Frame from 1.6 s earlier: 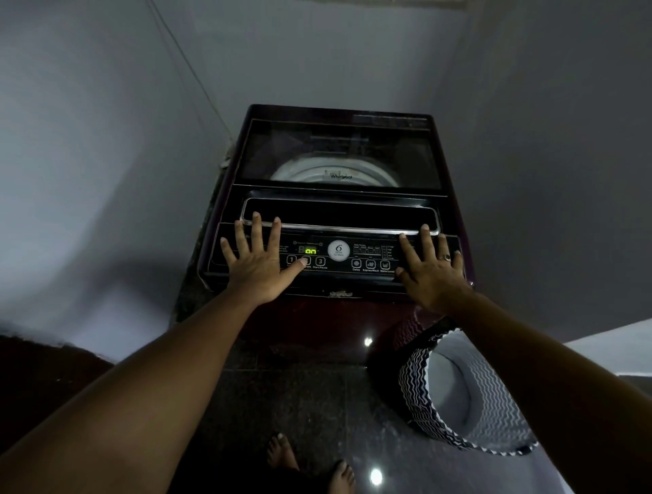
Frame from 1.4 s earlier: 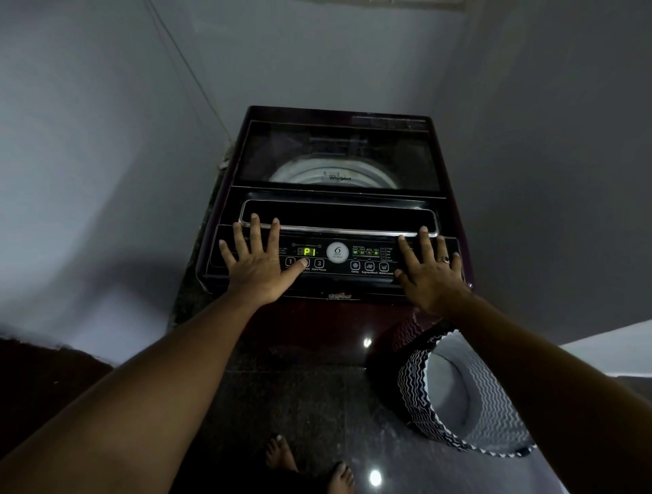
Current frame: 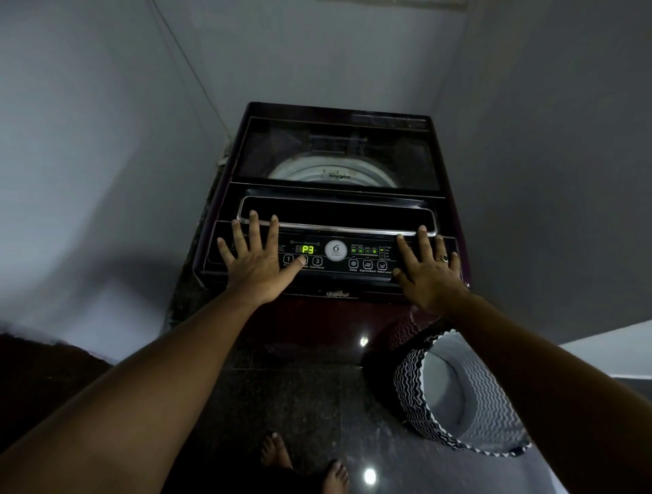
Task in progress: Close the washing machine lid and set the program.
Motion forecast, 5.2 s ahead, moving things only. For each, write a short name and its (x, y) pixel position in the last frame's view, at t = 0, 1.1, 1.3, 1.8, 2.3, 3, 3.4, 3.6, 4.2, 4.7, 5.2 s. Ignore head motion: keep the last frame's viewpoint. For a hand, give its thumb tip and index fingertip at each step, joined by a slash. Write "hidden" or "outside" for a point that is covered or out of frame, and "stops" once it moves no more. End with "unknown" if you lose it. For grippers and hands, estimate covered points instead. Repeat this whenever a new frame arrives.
left hand: (304, 258)/(273, 217) (323, 328)/(303, 260) (339, 330)/(317, 261) (342, 324)/(311, 258) (345, 324)/(313, 258) (341, 326)/(314, 256) (339, 327)/(314, 256) (339, 327)/(314, 256) (337, 328)/(316, 257) stops
right hand: (393, 268)/(402, 234) (400, 297)/(405, 249) (397, 301)/(405, 250) (395, 303)/(405, 248) (395, 304)/(405, 249) (396, 306)/(405, 249) (396, 307)/(405, 249) stops

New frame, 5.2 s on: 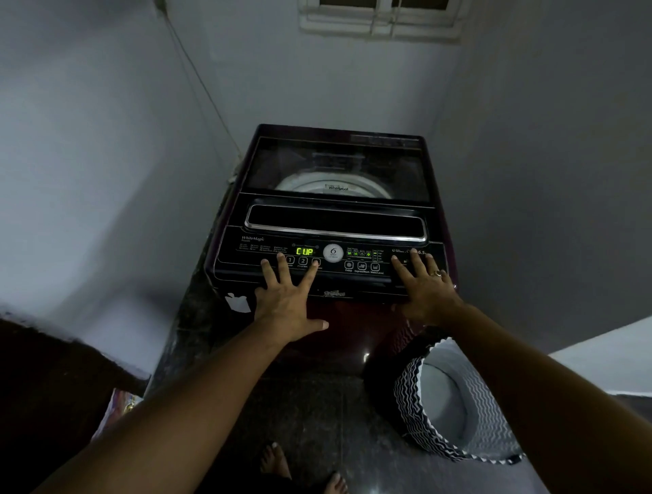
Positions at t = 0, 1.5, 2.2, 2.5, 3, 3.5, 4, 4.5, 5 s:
left hand: (329, 324)/(314, 258) (285, 320)/(275, 253) (289, 329)/(276, 254) stops
right hand: (390, 308)/(396, 252) (380, 325)/(398, 262) (373, 321)/(398, 264) (372, 321)/(397, 264) (374, 329)/(397, 263) stops

